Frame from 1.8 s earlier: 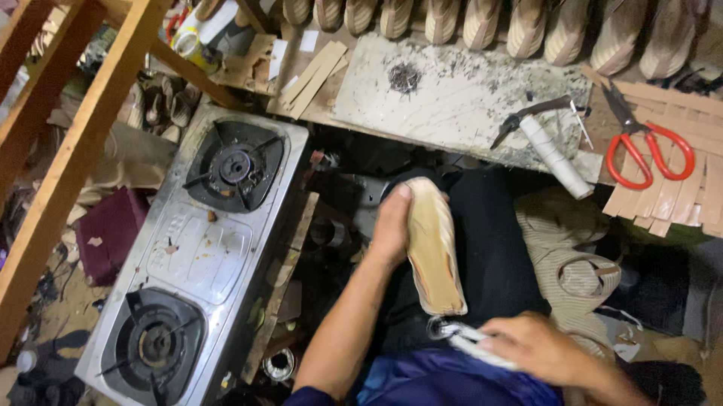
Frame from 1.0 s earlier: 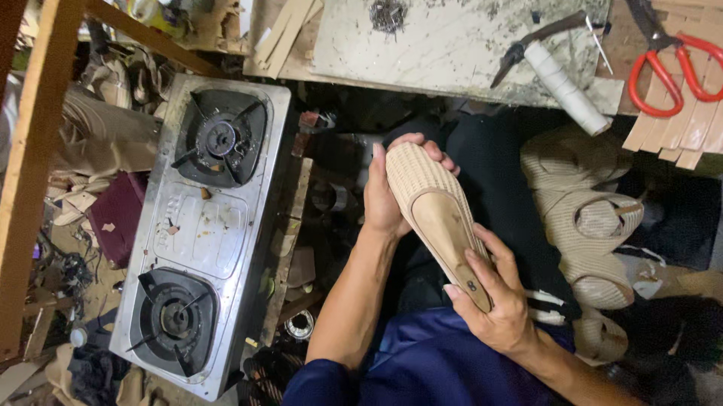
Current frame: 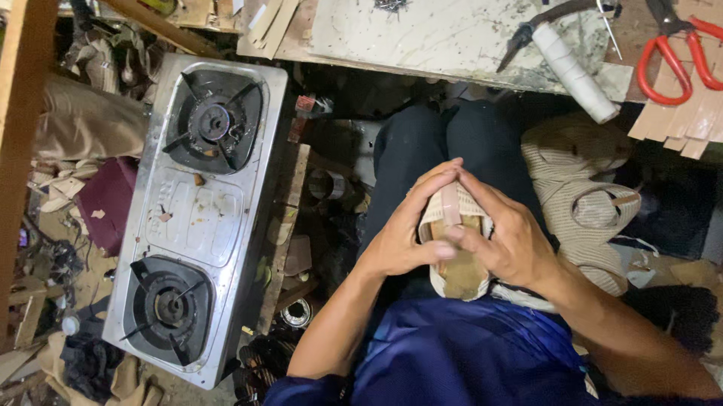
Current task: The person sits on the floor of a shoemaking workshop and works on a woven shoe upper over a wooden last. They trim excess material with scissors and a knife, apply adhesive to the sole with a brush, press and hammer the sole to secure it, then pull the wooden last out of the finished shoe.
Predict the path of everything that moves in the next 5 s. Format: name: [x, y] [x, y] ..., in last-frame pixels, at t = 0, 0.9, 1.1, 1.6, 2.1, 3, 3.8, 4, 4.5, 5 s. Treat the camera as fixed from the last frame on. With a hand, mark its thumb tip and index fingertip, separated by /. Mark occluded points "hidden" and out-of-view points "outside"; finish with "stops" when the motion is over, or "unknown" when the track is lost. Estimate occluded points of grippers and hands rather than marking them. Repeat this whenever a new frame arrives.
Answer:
beige woven shoe on a wooden last: [456, 237] [383, 228] [375, 240] [374, 222] [406, 217] [454, 242] [470, 229] [479, 231] [433, 182] [192, 100]
metal pincers with white-wrapped handles: [520, 298] [520, 298] [520, 298] [520, 298] [516, 269] [506, 225] [558, 263] [560, 263] [540, 233] [511, 229]
left hand: [450, 250]/[451, 176] [396, 219]/[385, 159] [390, 231]/[380, 172] [372, 206]/[359, 157] [405, 197]/[392, 150] [468, 230]/[462, 174] [440, 245]/[424, 189] [450, 240]/[464, 223] [417, 231]/[416, 188] [220, 104]/[157, 88]
right hand: [447, 229]/[459, 170] [396, 204]/[391, 194] [384, 203]/[384, 201] [440, 249]/[433, 235] [480, 273]/[480, 243] [488, 237]/[492, 240] [515, 252]/[515, 255] [514, 246]/[515, 250] [509, 230]/[502, 225] [468, 215]/[471, 208]

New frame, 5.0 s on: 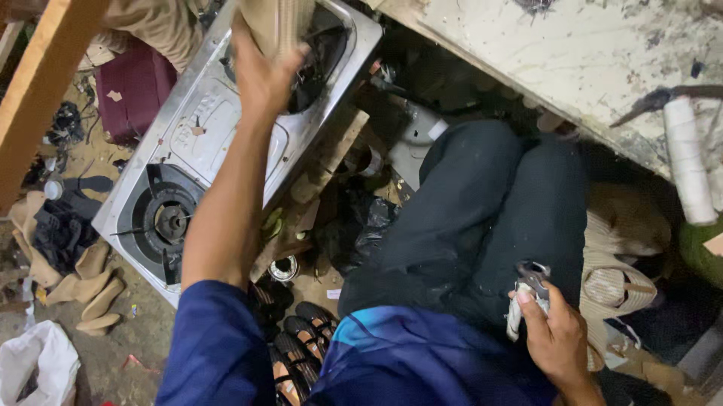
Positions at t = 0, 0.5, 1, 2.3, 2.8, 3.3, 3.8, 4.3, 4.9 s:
beige woven shoe on a wooden last: [275, 25] [330, 81] [534, 218] [549, 211] [550, 216] [536, 224] [533, 222] [540, 216] [541, 216]
metal pincers with white-wrapped handles: [529, 295] [574, 300] [519, 287] [578, 272] [606, 286] [491, 277] [505, 274] [510, 259] [551, 270]
left hand: [306, 44]/outside [316, 145]/[288, 78] [488, 240]/[503, 198] [521, 218]/[542, 187] [517, 223]/[545, 189] [472, 238]/[486, 210] [473, 240]/[490, 213] [499, 228]/[515, 201] [488, 225]/[520, 194]
right hand: [525, 293]/[527, 282] [575, 295]/[554, 270] [507, 293]/[498, 274] [556, 282]/[562, 274] [567, 273]/[574, 271] [486, 285]/[474, 265] [490, 281]/[492, 256] [503, 273]/[507, 259] [526, 273]/[537, 263]

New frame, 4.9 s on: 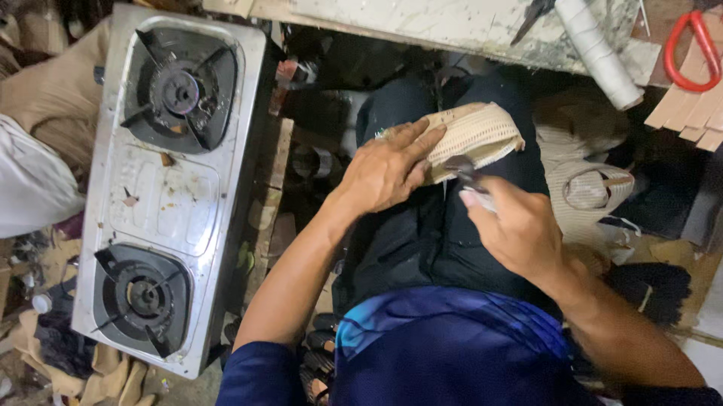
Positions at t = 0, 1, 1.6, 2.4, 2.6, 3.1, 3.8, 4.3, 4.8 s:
beige woven shoe on a wooden last: [465, 140] [460, 141] [456, 147] [514, 80] [469, 129] [458, 148] [452, 153] [443, 146] [451, 142]
metal pincers with white-wrapped handles: [474, 189] [466, 190] [431, 196] [442, 231] [466, 218] [450, 215] [430, 225] [451, 214] outside
left hand: [421, 168]/[437, 126] [409, 186]/[420, 130] [403, 194]/[414, 135] [519, 111]/[532, 42] [429, 148]/[422, 106] [410, 200]/[420, 162] [399, 207]/[412, 170] [389, 189]/[406, 154] [410, 188]/[419, 152]
right hand: [468, 201]/[475, 187] [457, 202]/[465, 190] [433, 207]/[450, 206] [439, 243]/[441, 223] [462, 234]/[457, 226] [450, 228]/[441, 209] [431, 232]/[418, 219] [474, 233]/[451, 198] [465, 23]/[470, 3]

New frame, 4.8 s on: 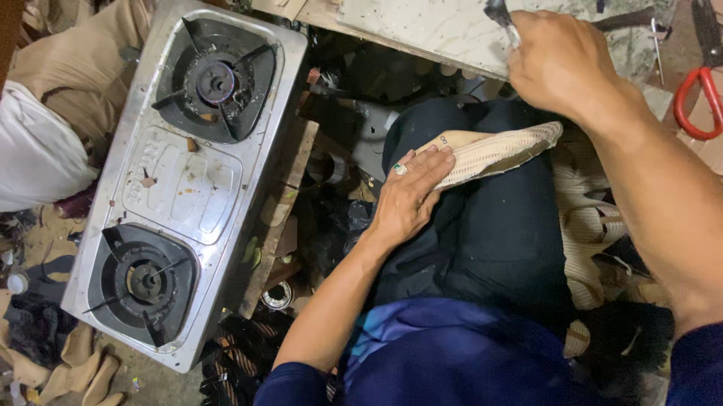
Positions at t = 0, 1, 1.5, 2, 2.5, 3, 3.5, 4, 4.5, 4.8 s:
beige woven shoe on a wooden last: [483, 153] [480, 162] [494, 162] [499, 166] [511, 158] [513, 161] [519, 161] [515, 156] [495, 154] [493, 154]
metal pincers with white-wrapped handles: [505, 23] [469, 215] [472, 217] [508, 210] [505, 199] [508, 213] [525, 201] [525, 184] [532, 165] [491, 219]
left hand: [437, 194]/[453, 159] [437, 204]/[454, 175] [460, 189]/[473, 156] [456, 204]/[480, 167] [484, 179]/[499, 145] [488, 189]/[509, 150] [510, 176]/[524, 143] [498, 170]/[518, 123] [440, 181]/[443, 149] [432, 183]/[441, 154]
right hand: [511, 47]/[517, 30] [470, 230]/[473, 199] [466, 233]/[469, 213] [512, 232]/[507, 198] [514, 222]/[519, 192] [511, 222]/[495, 211] [525, 212]/[527, 203] [520, 198]/[534, 206] [527, 179]/[537, 180] [488, 215]/[482, 218]

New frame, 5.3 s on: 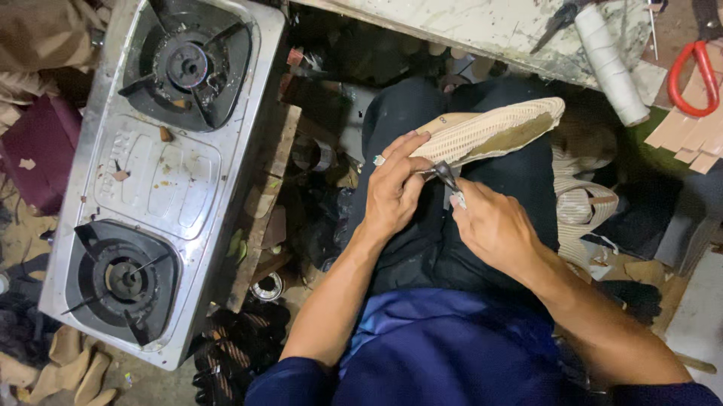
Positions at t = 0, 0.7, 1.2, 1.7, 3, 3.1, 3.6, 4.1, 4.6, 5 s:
beige woven shoe on a wooden last: [480, 135] [474, 126] [454, 182] [476, 194] [486, 220] [485, 220] [484, 237] [481, 236] [476, 232] [487, 228]
metal pincers with white-wrapped handles: [451, 186] [466, 166] [516, 185] [497, 224] [535, 217] [552, 212] [527, 220] [511, 224] [680, 333] [526, 215]
left hand: [416, 173]/[428, 162] [409, 161]/[419, 151] [394, 161]/[408, 160] [469, 164]/[466, 123] [501, 205]/[531, 147] [502, 201]/[531, 149] [491, 180]/[501, 179] [484, 187]/[487, 182] [473, 171]/[476, 173] [495, 201]/[508, 138]
right hand: [459, 206]/[455, 181] [466, 179]/[479, 179] [502, 198]/[504, 206] [489, 230]/[488, 248] [536, 235]/[529, 208] [546, 233]/[536, 186] [533, 245]/[542, 236] [511, 249]/[517, 242] [551, 274]/[550, 250] [527, 227]/[518, 207]

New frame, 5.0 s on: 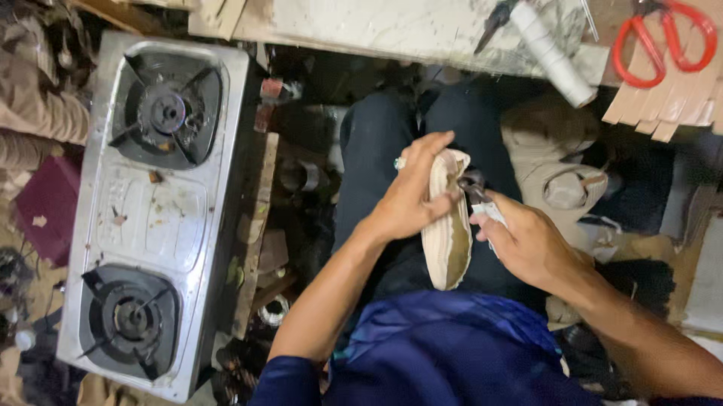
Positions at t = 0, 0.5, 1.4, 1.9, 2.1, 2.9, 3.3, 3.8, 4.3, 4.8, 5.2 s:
beige woven shoe on a wooden last: [446, 223] [449, 224] [457, 229] [460, 234] [455, 234] [443, 224] [438, 221] [438, 223] [436, 225] [448, 247] [433, 240]
metal pincers with white-wrapped handles: [482, 205] [477, 202] [483, 209] [490, 210] [484, 212] [480, 204] [490, 209] [517, 240] [482, 206] [509, 204] [508, 232]
left hand: [451, 196]/[450, 135] [456, 184]/[467, 138] [457, 191]/[473, 153] [460, 199]/[476, 160] [454, 198]/[471, 164] [453, 168]/[460, 154] [432, 161]/[448, 150] [420, 162]/[439, 154] [428, 194]/[444, 155] [451, 232]/[468, 180] [424, 226]/[434, 177]
right hand: [484, 217]/[475, 199] [486, 220]/[482, 180] [489, 235]/[490, 190] [500, 236]/[499, 192] [489, 238]/[489, 195] [476, 223]/[478, 191] [483, 229]/[486, 210] [481, 234]/[486, 222] [462, 223]/[467, 216] [466, 229]/[473, 217] [499, 234]/[488, 212]

